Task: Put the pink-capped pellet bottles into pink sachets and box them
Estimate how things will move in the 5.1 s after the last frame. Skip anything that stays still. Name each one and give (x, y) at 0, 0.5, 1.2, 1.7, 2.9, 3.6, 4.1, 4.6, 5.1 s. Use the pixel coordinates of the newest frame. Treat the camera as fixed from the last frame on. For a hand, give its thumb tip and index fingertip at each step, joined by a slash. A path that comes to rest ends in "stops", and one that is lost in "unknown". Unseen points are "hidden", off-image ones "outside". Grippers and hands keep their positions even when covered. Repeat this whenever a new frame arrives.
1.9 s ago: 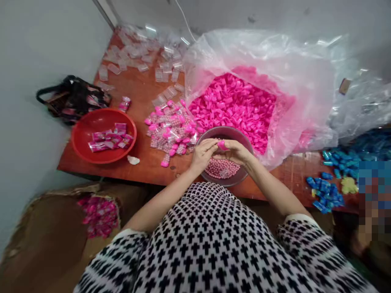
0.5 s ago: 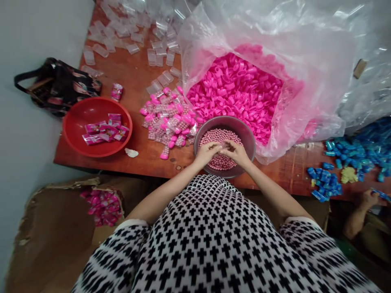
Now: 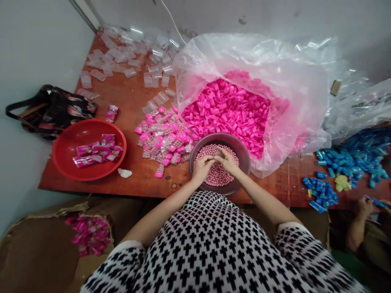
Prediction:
clear pellet bottle: (214, 155) (206, 162) (217, 160) (216, 159) (208, 150) (212, 153) (216, 160) (217, 163) (209, 172)
pink bottle cap: hidden hidden hidden hidden hidden (217, 150) (219, 159) (219, 160) (210, 167)
left hand: (213, 161)/(215, 160) (195, 158)/(196, 155) (215, 165)/(217, 159) (216, 165)/(216, 159) (213, 147)/(212, 144) (214, 157)/(216, 152) (218, 165)/(220, 160) (216, 165)/(218, 160) (209, 171)/(211, 166)
right hand: (215, 156)/(215, 147) (209, 165)/(209, 168) (220, 168)/(217, 157) (221, 167)/(215, 158) (232, 126)/(227, 124) (219, 157)/(216, 150) (220, 167)/(219, 163) (227, 163)/(221, 156) (211, 165)/(208, 167)

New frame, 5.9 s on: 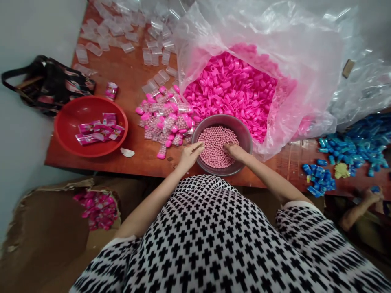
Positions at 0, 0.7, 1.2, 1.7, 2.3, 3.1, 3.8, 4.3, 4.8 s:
clear pellet bottle: (225, 149) (204, 148) (215, 150) (215, 148) (213, 140) (211, 131) (218, 130) (218, 131) (211, 143)
pink bottle cap: hidden hidden hidden hidden hidden hidden (222, 130) (224, 134) (218, 141)
left hand: (204, 148)/(205, 143) (193, 150)/(193, 142) (201, 155)/(202, 147) (214, 150)/(214, 142) (215, 141)/(214, 138) (208, 129)/(211, 125) (217, 131)/(218, 128) (215, 131)/(219, 129) (210, 145)/(215, 143)
right hand: (225, 151)/(225, 148) (205, 152)/(204, 154) (213, 153)/(210, 150) (216, 151)/(216, 145) (231, 137)/(227, 133) (236, 106)/(234, 106) (224, 129)/(221, 123) (220, 133)/(220, 125) (213, 148)/(215, 144)

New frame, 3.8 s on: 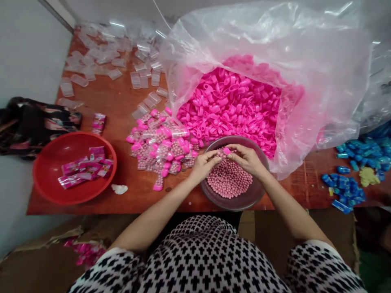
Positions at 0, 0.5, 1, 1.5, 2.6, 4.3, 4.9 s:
clear pellet bottle: (222, 155) (221, 156) (214, 174) (196, 232) (176, 184) (182, 184) (182, 184)
pink bottle cap: (227, 151) (227, 155) (221, 170) (207, 217) (182, 179) (191, 180) (191, 180)
grey bowl of pink pellets: (235, 173) (235, 173) (235, 173) (235, 173) (235, 187) hidden hidden
left hand: (221, 158)/(222, 152) (219, 156)/(224, 153) (215, 177)/(220, 173) (195, 236)/(201, 215) (177, 192)/(179, 181) (81, 188)/(83, 179) (81, 178)/(74, 171)
right hand: (230, 155)/(225, 147) (225, 159)/(224, 150) (219, 180)/(221, 175) (215, 255)/(212, 227) (196, 213)/(203, 198) (224, 217)/(227, 206) (193, 213)/(191, 208)

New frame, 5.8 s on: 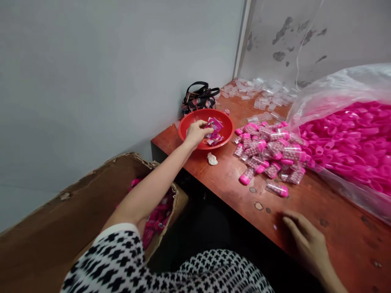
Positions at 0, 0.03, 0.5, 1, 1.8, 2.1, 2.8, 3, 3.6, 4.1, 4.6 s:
pink-capped pellet bottle: (247, 176) (247, 176) (247, 176) (247, 176) (247, 176) (247, 176) (247, 176) (249, 175) (245, 215) (243, 213) (246, 212)
pink printed sachet: (210, 129) (212, 134) (249, 177) (231, 169) stops
pink printed sachet: hidden hidden hidden (244, 192) (240, 194) (242, 192) (237, 201) (232, 202) (225, 195) (234, 194) (242, 193)
left hand: (214, 131)/(210, 127) (217, 135)/(214, 131) (262, 192)/(254, 180) (230, 166)/(227, 162) (241, 199)/(241, 188) (239, 196)/(241, 191) (238, 210)/(238, 210) (234, 208)/(232, 209) (225, 193)/(224, 197) (238, 201)/(235, 202) (248, 206)/(245, 209)
right hand: (286, 218)/(282, 213) (286, 213)/(282, 207) (258, 180)/(260, 180) (249, 193)/(255, 193) (241, 191)/(248, 191) (252, 190)/(252, 191) (246, 196)/(244, 192) (252, 178)/(245, 170) (243, 220)/(248, 214) (243, 218)/(245, 216) (247, 217)/(249, 215)

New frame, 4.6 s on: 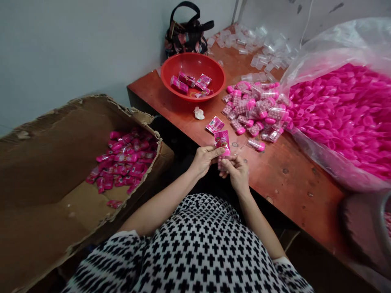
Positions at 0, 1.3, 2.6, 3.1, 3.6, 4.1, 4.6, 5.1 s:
clear pellet bottle: (255, 144) (255, 144) (255, 144) (255, 144) (255, 144) (255, 144) (252, 143) (246, 152)
pink bottle cap: (261, 147) (261, 147) (261, 147) (261, 147) (261, 147) (261, 147) (253, 147) (244, 147)
pink printed sachet: hidden hidden (224, 151) (227, 146) (213, 146) (193, 146) (190, 145) (206, 145)
left hand: (225, 149)/(223, 154) (229, 153)/(225, 158) (222, 158)/(220, 146) (227, 155)/(228, 147) (214, 148)/(214, 151) (193, 142)/(192, 148) (191, 141)/(190, 145) (206, 141)/(205, 144)
right hand: (223, 159)/(226, 160) (226, 160)/(228, 161) (241, 158)/(240, 160) (231, 149)/(234, 145) (214, 151)/(219, 145) (206, 116)/(206, 117) (254, 136)/(253, 135) (252, 153)/(244, 149)

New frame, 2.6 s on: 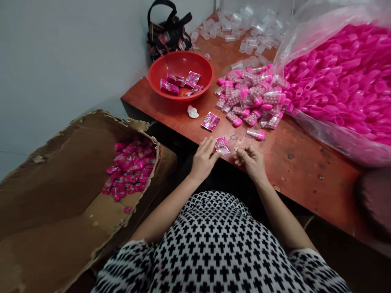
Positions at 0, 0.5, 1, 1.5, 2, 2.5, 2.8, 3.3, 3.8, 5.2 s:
clear pellet bottle: (254, 134) (254, 134) (254, 134) (254, 134) (251, 133) (245, 143) (244, 145) (219, 154) (216, 152) (214, 152)
pink bottle cap: (261, 136) (261, 136) (261, 136) (261, 136) (252, 137) (242, 138) (241, 139) (216, 148) (211, 147) (209, 145)
pink printed sachet: (222, 146) (224, 140) (209, 142) (189, 146) (186, 144) (202, 143) (203, 141) (201, 142) (203, 140) (204, 140)
left hand: (220, 153)/(216, 141) (225, 149)/(226, 141) (209, 144)/(211, 147) (188, 142)/(189, 147) (186, 141)/(187, 145) (202, 139)/(202, 141) (203, 138)/(203, 140) (201, 138)/(202, 141) (203, 137)/(204, 142) (213, 145)/(214, 148)
right hand: (239, 150)/(239, 153) (228, 143)/(231, 138) (210, 147)/(215, 141) (199, 113)/(199, 114) (251, 125)/(251, 124) (251, 144)/(243, 141) (242, 145)/(251, 145) (214, 156)/(218, 155) (213, 155)/(217, 154) (216, 158)/(220, 154)

